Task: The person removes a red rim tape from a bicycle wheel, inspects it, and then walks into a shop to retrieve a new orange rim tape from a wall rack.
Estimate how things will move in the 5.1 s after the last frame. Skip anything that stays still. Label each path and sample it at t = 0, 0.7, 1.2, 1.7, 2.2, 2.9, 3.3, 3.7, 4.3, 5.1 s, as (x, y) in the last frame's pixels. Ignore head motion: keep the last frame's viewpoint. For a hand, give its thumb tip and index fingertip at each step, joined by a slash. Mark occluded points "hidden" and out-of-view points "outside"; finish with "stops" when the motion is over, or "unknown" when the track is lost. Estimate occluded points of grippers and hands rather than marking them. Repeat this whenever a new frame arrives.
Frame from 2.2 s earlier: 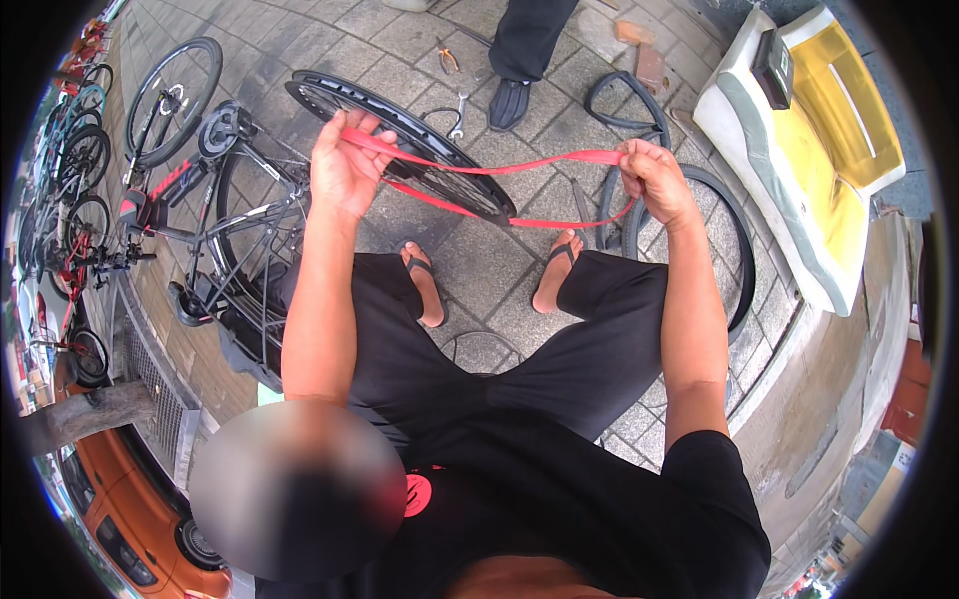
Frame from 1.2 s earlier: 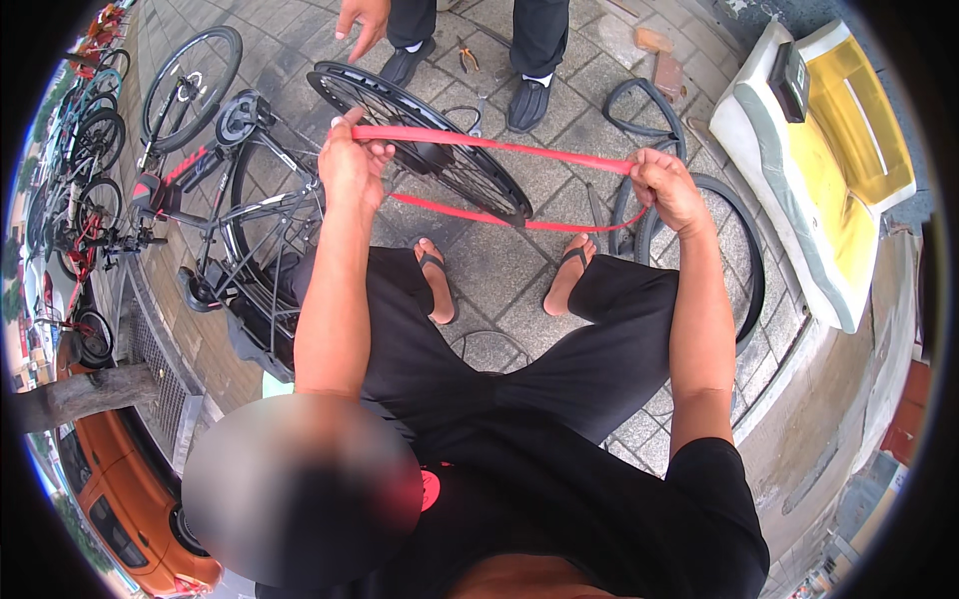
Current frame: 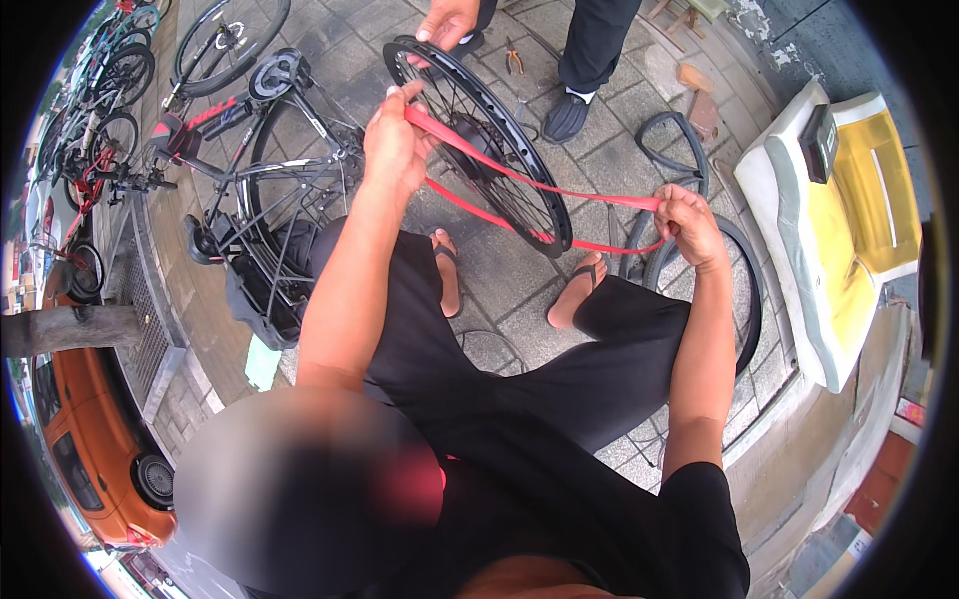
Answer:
red rim tape: (532, 184) (506, 270) (494, 280) (486, 280) (483, 255) (479, 280) (498, 236) (523, 235) (497, 218) (480, 206)
black bicycle wheel with hub motor: (477, 147) (507, 168) (516, 174) (517, 176) (504, 175) (490, 166) (488, 157) (488, 157) (484, 157) (487, 149)
left hand: (394, 91)/(424, 86) (411, 89)/(438, 92) (468, 100)/(454, 93) (482, 99)/(473, 89) (505, 87)/(502, 76) (422, 287)/(444, 292) (448, 212)/(447, 200) (528, 188)/(524, 144) (493, 175)/(509, 147) (518, 159)/(528, 145)
right hand: (662, 204)/(663, 211) (587, 235)/(575, 234) (579, 243)/(562, 236) (569, 252)/(552, 247) (547, 217)/(540, 199) (520, 151)/(515, 144) (519, 127)/(514, 122) (534, 138)/(531, 128) (552, 168)/(560, 169) (520, 125)/(526, 119)

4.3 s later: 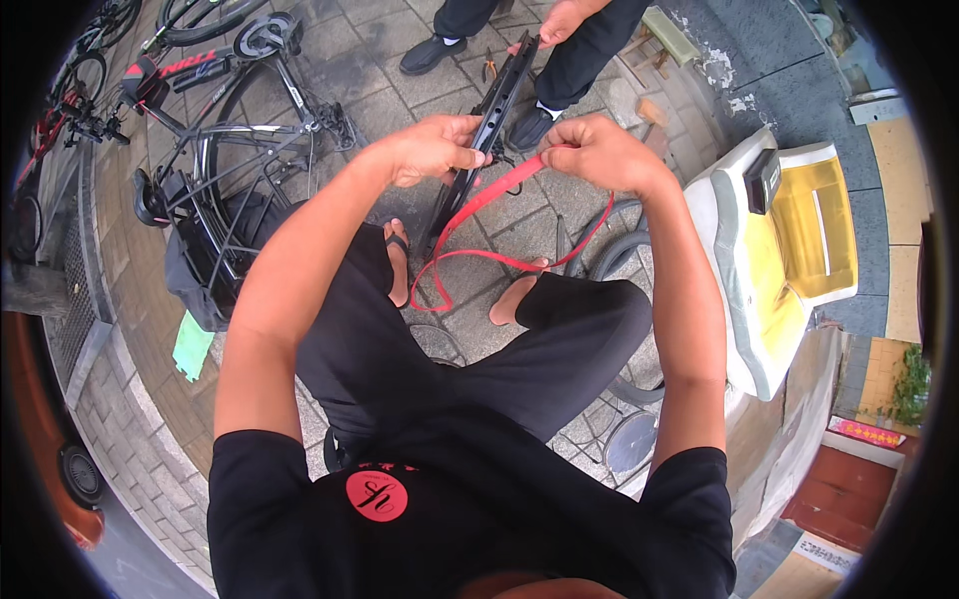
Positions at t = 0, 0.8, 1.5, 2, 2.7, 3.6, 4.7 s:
red rim tape: (487, 198) (468, 187) (473, 178) (488, 168) (492, 168) (516, 171) (537, 228)
black bicycle wheel with hub motor: (479, 142) (484, 135) (480, 129) (487, 130) (482, 135) (483, 138) (535, 149)
left hand: (488, 158)/(502, 138) (513, 148)/(518, 139) (511, 148)/(517, 139) (513, 153)/(521, 141) (522, 135)/(515, 136) (538, 131)/(511, 115) (432, 128)/(433, 132)
right hand: (548, 159)/(552, 162) (522, 118)/(525, 115) (518, 84)/(522, 81) (527, 50)/(532, 60) (539, 2)/(551, 2) (518, 180)/(516, 180) (574, 190)/(573, 191)

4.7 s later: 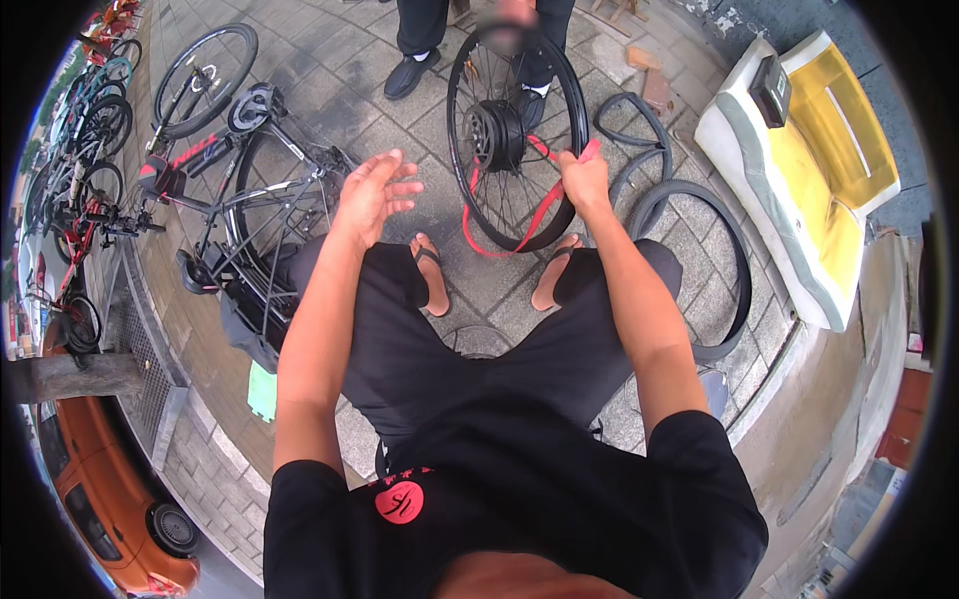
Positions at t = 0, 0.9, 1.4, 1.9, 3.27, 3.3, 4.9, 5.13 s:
red rim tape: (539, 213) (534, 212) (533, 213) (540, 220) (522, 256) (540, 191) (410, 157) (410, 157)
black bicycle wheel with hub motor: (512, 138) (495, 146) (503, 150) (529, 168) (490, 173) (491, 172) (500, 178) (500, 178)
left hand: (395, 153)/(404, 155) (492, 229)/(495, 203) (481, 240)/(482, 216) (489, 241)/(494, 216) (487, 248)/(492, 224) (487, 246)/(492, 221) (260, 359)/(276, 378) (225, 270)/(245, 285)
right hand: (563, 164)/(564, 166) (548, 158)/(551, 163) (560, 159)/(562, 164) (586, 182)/(584, 192) (545, 233)/(543, 248) (545, 236)/(544, 252) (644, 143)/(644, 159) (627, 182)/(623, 183)

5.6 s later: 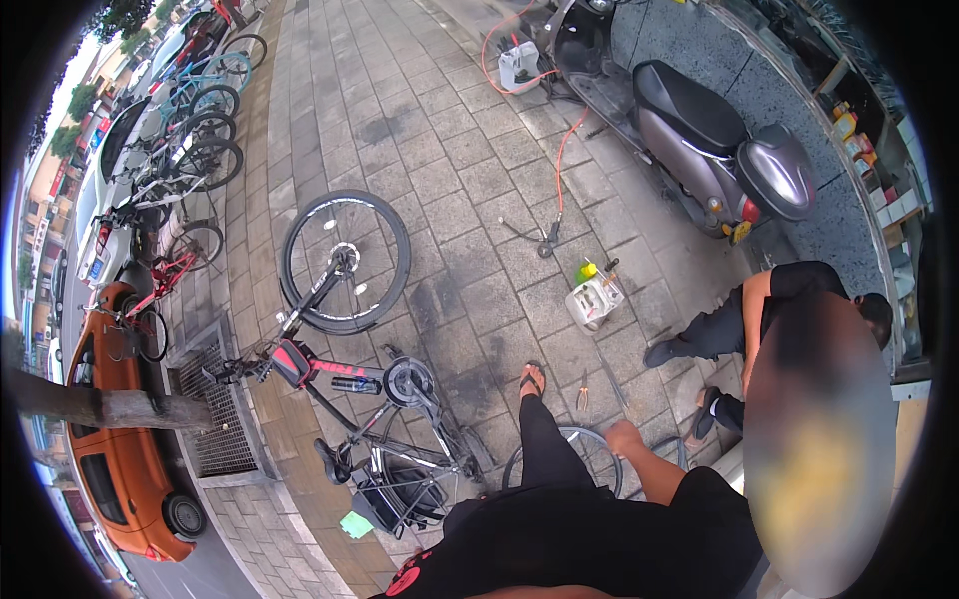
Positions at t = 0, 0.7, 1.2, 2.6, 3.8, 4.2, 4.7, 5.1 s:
left hand: (418, 534)/(414, 536) (474, 458)/(467, 458) (336, 223)/(335, 218) (338, 39)/(337, 44) outside outside outside outside
right hand: (605, 439)/(609, 443) (596, 297)/(602, 302) (554, 232)/(562, 238) (451, 44)/(452, 46) (426, 10)/(420, 12) (446, 12)/(442, 17) outside outside

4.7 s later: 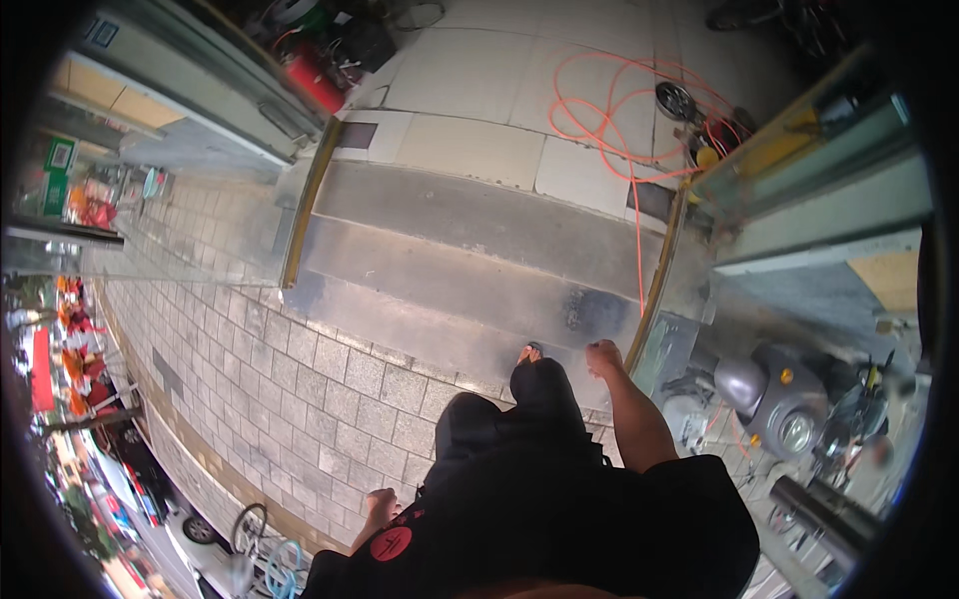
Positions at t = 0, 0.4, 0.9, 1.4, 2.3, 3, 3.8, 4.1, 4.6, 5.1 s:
left hand: (397, 491)/(394, 494) (434, 458)/(435, 464) (304, 249)/(308, 249) (349, 163)/(350, 164) (388, 86)/(386, 92) (407, 34)/(409, 36) outside outside outside outside
right hand: (590, 347)/(590, 356) (575, 262)/(578, 271) (607, 347)/(608, 364) (567, 301)/(571, 319) (642, 70)/(643, 79) outside outside outside outside outside

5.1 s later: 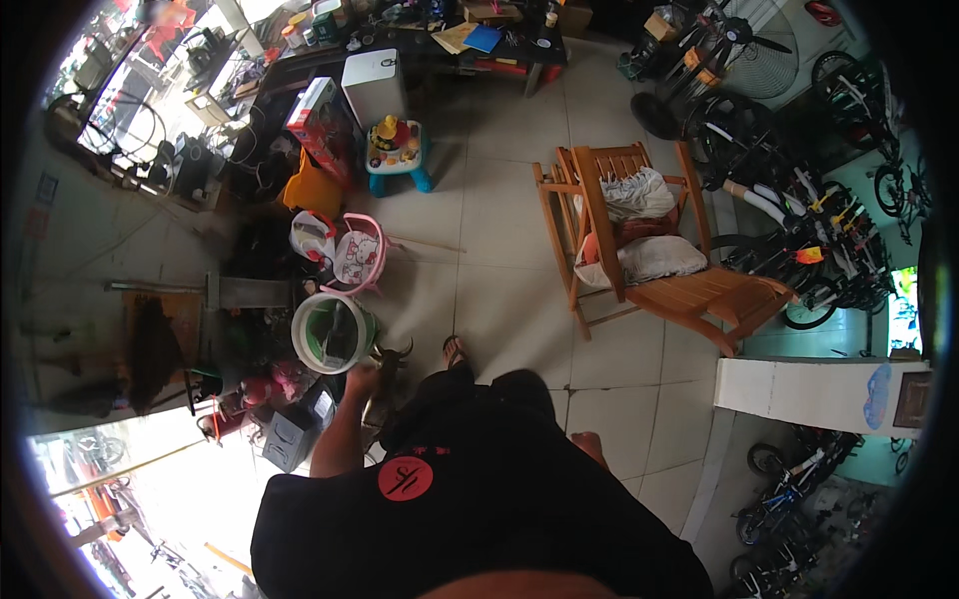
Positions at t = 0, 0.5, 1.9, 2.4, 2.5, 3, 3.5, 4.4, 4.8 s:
left hand: (372, 372)/(373, 368) (383, 273)/(384, 278) (467, 102)/(463, 105) (541, 68)/(540, 73) (537, 87)/(534, 87) (559, 15)/(554, 20) (546, 19)/(543, 22) outside outside
right hand: (565, 444)/(571, 447) (572, 351)/(577, 351) (627, 160)/(628, 163) (669, 100)/(669, 103) (663, 84)/(662, 89) (626, 31)/(627, 35) (620, 18)/(624, 20) outside outside

